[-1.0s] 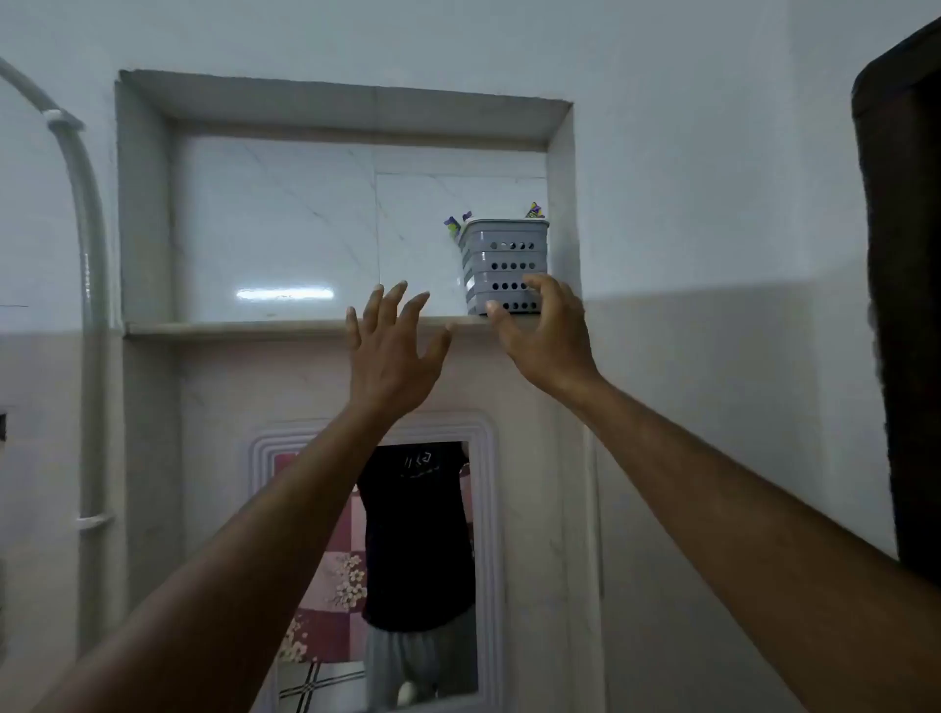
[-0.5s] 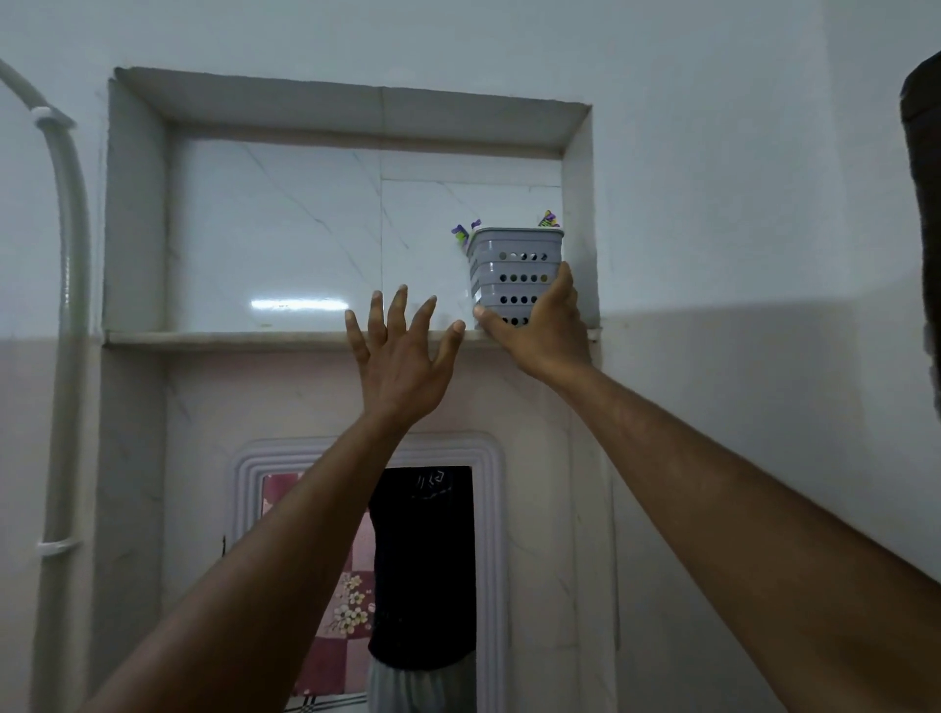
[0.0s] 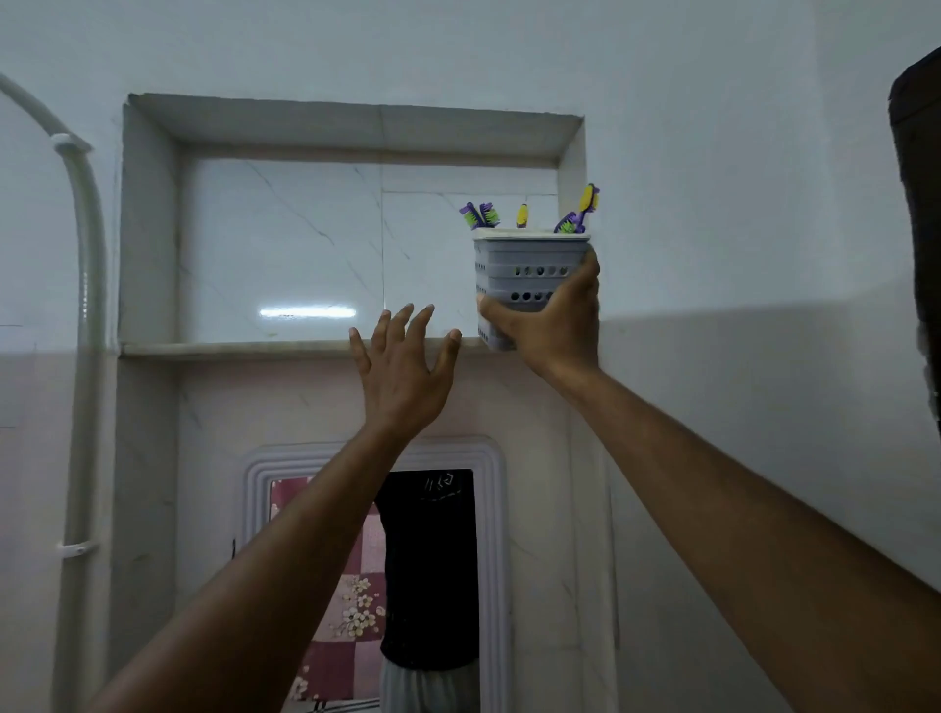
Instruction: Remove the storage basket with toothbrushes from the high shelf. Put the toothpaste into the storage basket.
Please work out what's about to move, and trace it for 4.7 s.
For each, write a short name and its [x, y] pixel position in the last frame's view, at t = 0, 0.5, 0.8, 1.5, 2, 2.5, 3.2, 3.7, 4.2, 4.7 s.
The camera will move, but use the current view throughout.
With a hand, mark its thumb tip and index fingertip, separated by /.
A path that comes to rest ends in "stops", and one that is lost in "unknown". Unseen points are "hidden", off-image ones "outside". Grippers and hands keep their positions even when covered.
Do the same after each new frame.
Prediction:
gray perforated basket with toothbrushes: [532, 287] [551, 443] [536, 644] outside outside outside outside outside outside outside
left hand: [452, 333]/[427, 307] [451, 445]/[429, 409] [434, 638]/[415, 594] outside outside outside outside outside outside outside
right hand: [476, 298]/[579, 248] [491, 453]/[596, 396] [480, 661]/[580, 587] outside outside outside outside outside outside outside

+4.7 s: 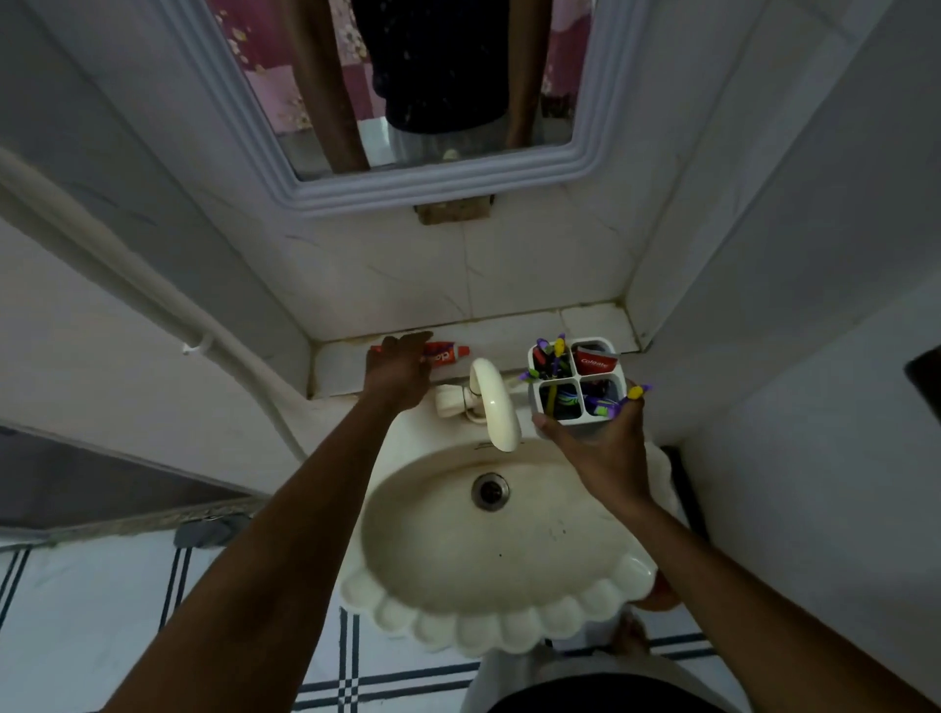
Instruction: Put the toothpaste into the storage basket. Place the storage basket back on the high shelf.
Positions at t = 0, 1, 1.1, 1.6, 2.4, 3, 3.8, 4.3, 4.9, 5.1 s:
gray perforated basket with toothbrushes: [578, 387] [580, 399] [581, 396] [585, 394] [586, 393] [720, 284] hidden hidden hidden hidden
red and purple toothpaste tube with white cap: [594, 362] [681, 422] [691, 429] [707, 424] [712, 415] hidden hidden hidden hidden hidden
orange-red toothpaste tube: [429, 353] [593, 397] [591, 410] [608, 430] [588, 393] [788, 236] hidden hidden hidden hidden
left hand: [426, 364]/[424, 334] [516, 364]/[521, 350] [527, 370]/[534, 352] [559, 384]/[568, 382] [525, 360]/[495, 337] [579, 274]/[530, 236] unknown
right hand: [536, 419]/[605, 384] [540, 431]/[612, 384] [540, 431]/[613, 383] [541, 430]/[609, 386] [544, 416]/[616, 364] [665, 273]/[770, 208] unknown

